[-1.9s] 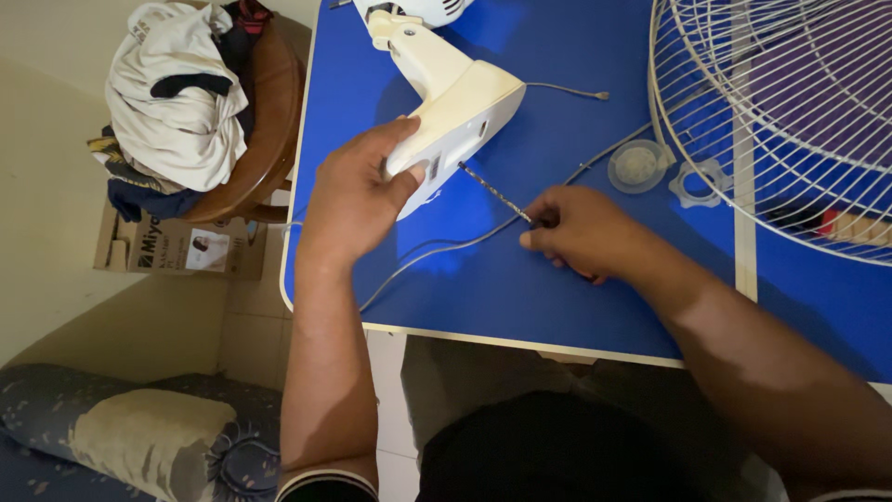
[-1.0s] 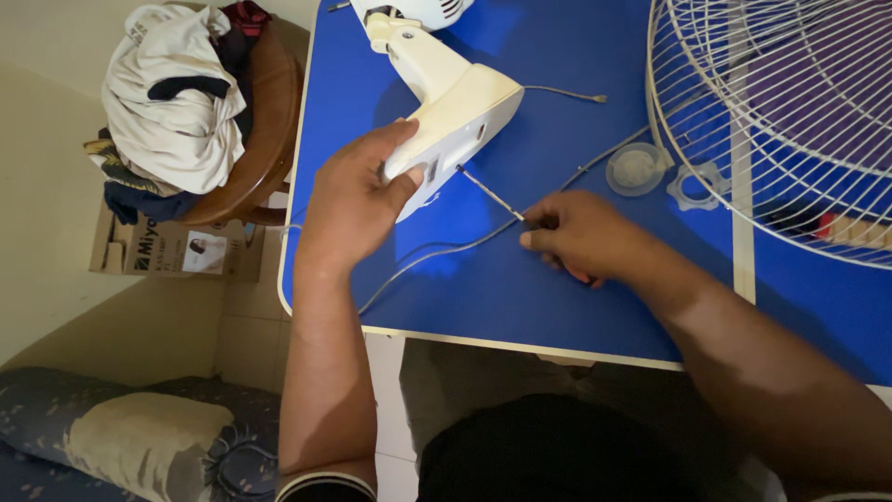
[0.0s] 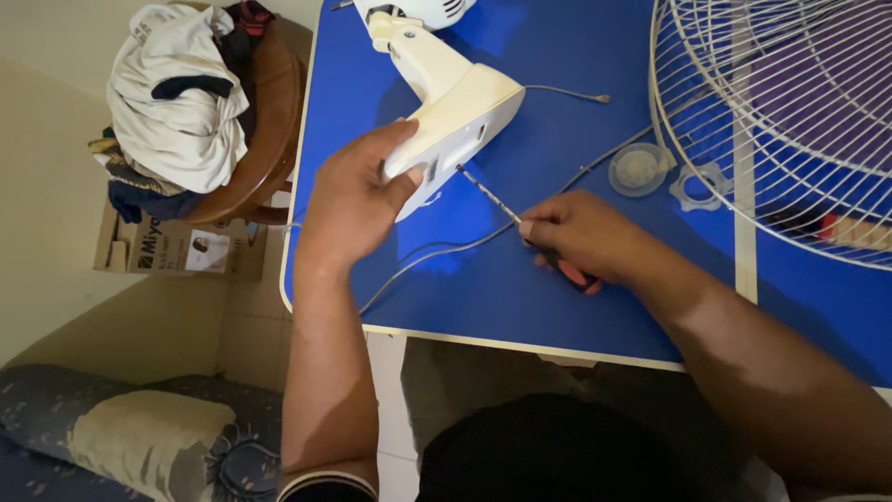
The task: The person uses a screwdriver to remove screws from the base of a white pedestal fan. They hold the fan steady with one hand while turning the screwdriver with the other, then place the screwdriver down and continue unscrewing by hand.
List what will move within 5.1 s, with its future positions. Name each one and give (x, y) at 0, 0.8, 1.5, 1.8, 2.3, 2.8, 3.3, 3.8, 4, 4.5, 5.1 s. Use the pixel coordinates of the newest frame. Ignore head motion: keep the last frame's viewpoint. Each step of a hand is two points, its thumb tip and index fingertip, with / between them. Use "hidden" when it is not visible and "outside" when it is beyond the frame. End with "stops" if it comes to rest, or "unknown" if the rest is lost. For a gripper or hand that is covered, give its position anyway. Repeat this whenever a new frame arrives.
white fan body with base and motor: (449, 98) (454, 99) (439, 96) (443, 111) (443, 115) (433, 113) (448, 105) (455, 108) stops
screwdriver with black and red handle: (530, 230) (611, 172) (556, 192) (565, 202) stops
round translucent plastic cap: (637, 169) (637, 169) (637, 169) (616, 188) (626, 197) hidden hidden hidden hidden (664, 181) (664, 181)
small metal screw: hidden hidden hidden hidden hidden hidden hidden hidden hidden (535, 122) (538, 140)
left hand: (420, 173)/(411, 127) (415, 173)/(409, 126) (401, 183)/(394, 136) (412, 183)/(405, 138) (416, 191)/(409, 140) (414, 187)/(408, 139) (416, 190)/(406, 145) (407, 200)/(400, 156) (408, 200)/(402, 152) (412, 203)/(404, 157) (412, 222)/(409, 173)
right hand: (526, 234)/(524, 234) (596, 179)/(611, 173) (545, 209)/(562, 196) (620, 191)/(616, 171) (637, 213)/(639, 184) (588, 171)/(597, 171) (599, 160)/(611, 164) (606, 146)/(611, 146) (567, 117)/(569, 120) (537, 129)/(551, 108) (527, 128)/(544, 111)

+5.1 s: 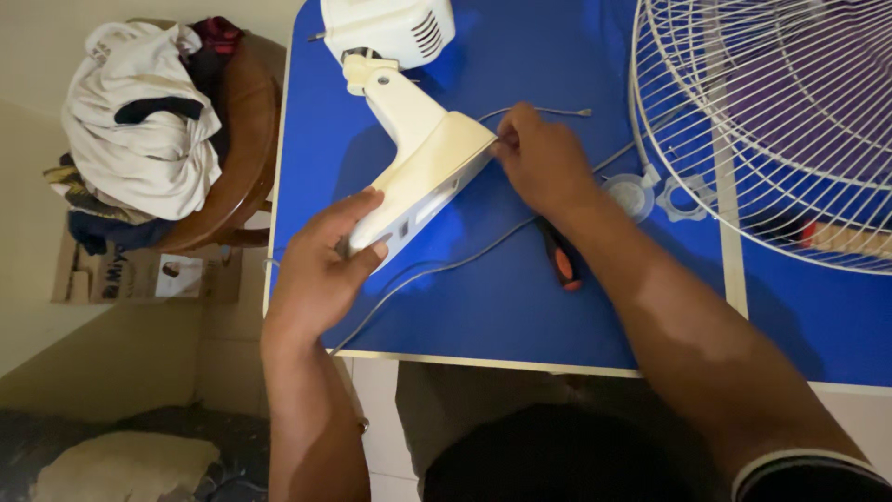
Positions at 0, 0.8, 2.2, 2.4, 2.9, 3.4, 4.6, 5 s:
white fan body with base and motor: (424, 134) (413, 141) (417, 144) (415, 144) (413, 143) stops
small metal screw: (505, 159) (510, 182) (488, 157) (488, 154) hidden hidden hidden hidden
left hand: (382, 248)/(377, 200) (374, 265)/(365, 216) (402, 240)/(370, 214) (402, 240)/(371, 210) (399, 241)/(370, 211) stops
right hand: (493, 149)/(508, 132) (508, 156)/(511, 149) (489, 162)/(498, 150) (487, 161)/(496, 149) (485, 155)/(496, 149) (485, 155)/(493, 154) (492, 150)/(499, 153) (525, 218)/(551, 198)

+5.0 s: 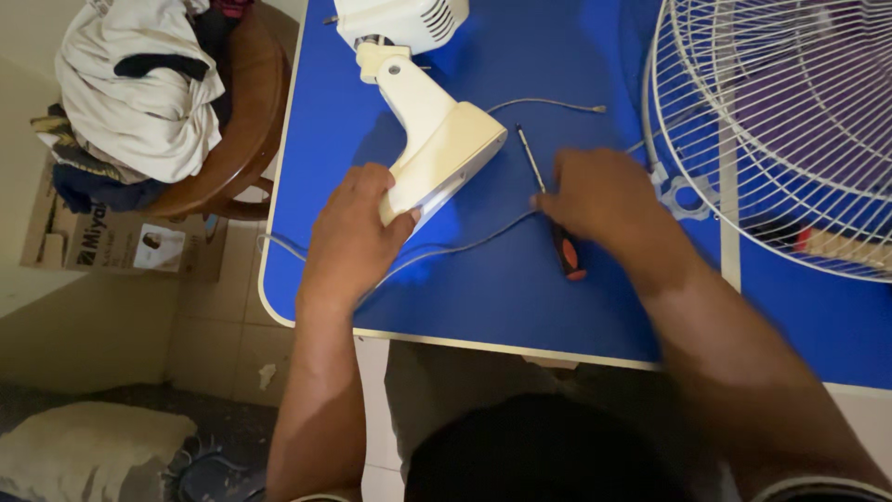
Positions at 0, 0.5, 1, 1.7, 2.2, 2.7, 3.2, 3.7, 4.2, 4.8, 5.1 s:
screwdriver with black and red handle: (546, 199) (550, 204) (571, 214) (567, 215) (566, 215) (566, 215) (567, 216) (567, 213) (566, 212) (564, 212) (571, 205)
right hand: (539, 206)/(565, 188) (546, 214)/(566, 232) (569, 231)/(577, 228) (566, 232)/(573, 225) (566, 232)/(572, 227) (564, 229)/(570, 225) (563, 229)/(571, 222) (564, 227)/(570, 221) (566, 229)/(572, 224) (564, 226)/(569, 218) (571, 211)/(579, 203)

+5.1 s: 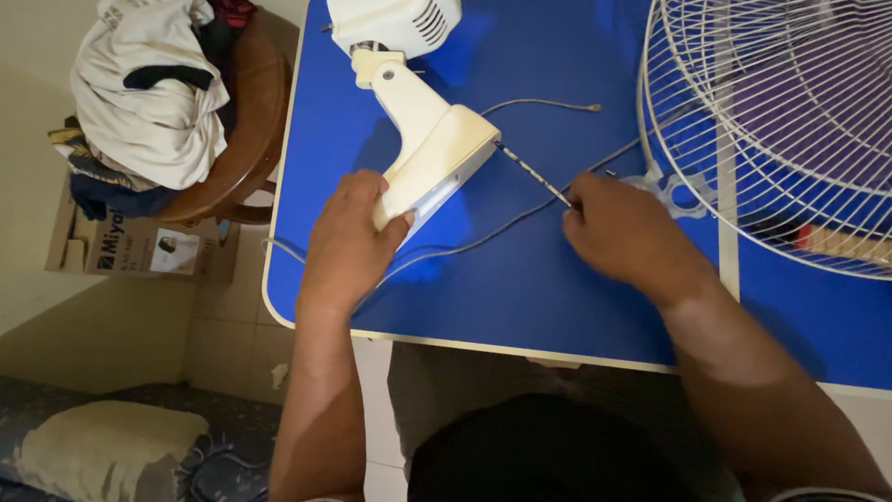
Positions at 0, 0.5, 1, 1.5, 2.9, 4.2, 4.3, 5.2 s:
left hand: (407, 218)/(381, 191) (407, 216)/(382, 188) (411, 216)/(386, 185) (418, 217)/(401, 174) (418, 215)/(415, 161) stops
right hand: (570, 211)/(579, 203) (560, 221)/(571, 207) (564, 224)/(574, 205) (558, 226)/(568, 200) (554, 214)/(560, 211) (542, 212)/(556, 208) (540, 221)/(561, 204) (544, 230)/(558, 210)

